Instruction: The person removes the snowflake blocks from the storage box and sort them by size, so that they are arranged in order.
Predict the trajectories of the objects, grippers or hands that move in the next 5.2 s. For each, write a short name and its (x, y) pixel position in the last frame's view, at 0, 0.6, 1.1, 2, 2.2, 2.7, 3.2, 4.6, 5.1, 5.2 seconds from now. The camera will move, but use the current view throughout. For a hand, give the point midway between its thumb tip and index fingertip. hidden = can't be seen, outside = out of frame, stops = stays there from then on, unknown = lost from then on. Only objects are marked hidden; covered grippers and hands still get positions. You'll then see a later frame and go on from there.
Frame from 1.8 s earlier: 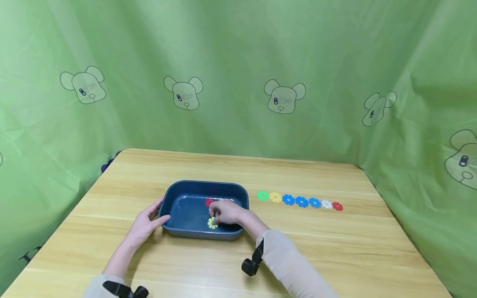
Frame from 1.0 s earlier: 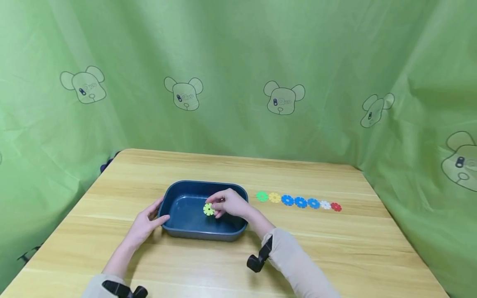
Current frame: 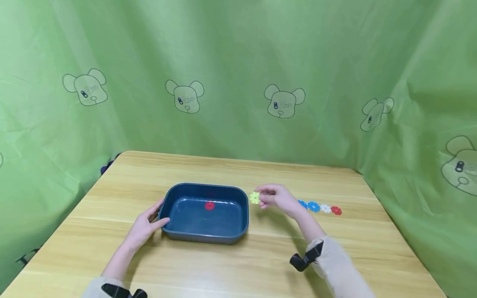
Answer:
yellow-green snowflake block: (255, 198) (303, 201) (332, 202) (348, 211) stops
right hand: (269, 194) (315, 198) (345, 200) (362, 211) (362, 211) (364, 212) (361, 211) (258, 187) (226, 189) (223, 190)

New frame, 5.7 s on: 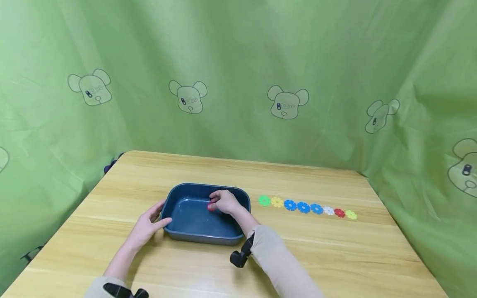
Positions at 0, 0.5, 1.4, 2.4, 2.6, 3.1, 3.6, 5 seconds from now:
red snowflake block: (212, 207) (210, 214) (213, 207) (257, 194) (272, 195) (301, 201) (333, 208) (363, 216)
right hand: (221, 202) (221, 212) (227, 203) (271, 192) (285, 193) (314, 201) (347, 207) (376, 218)

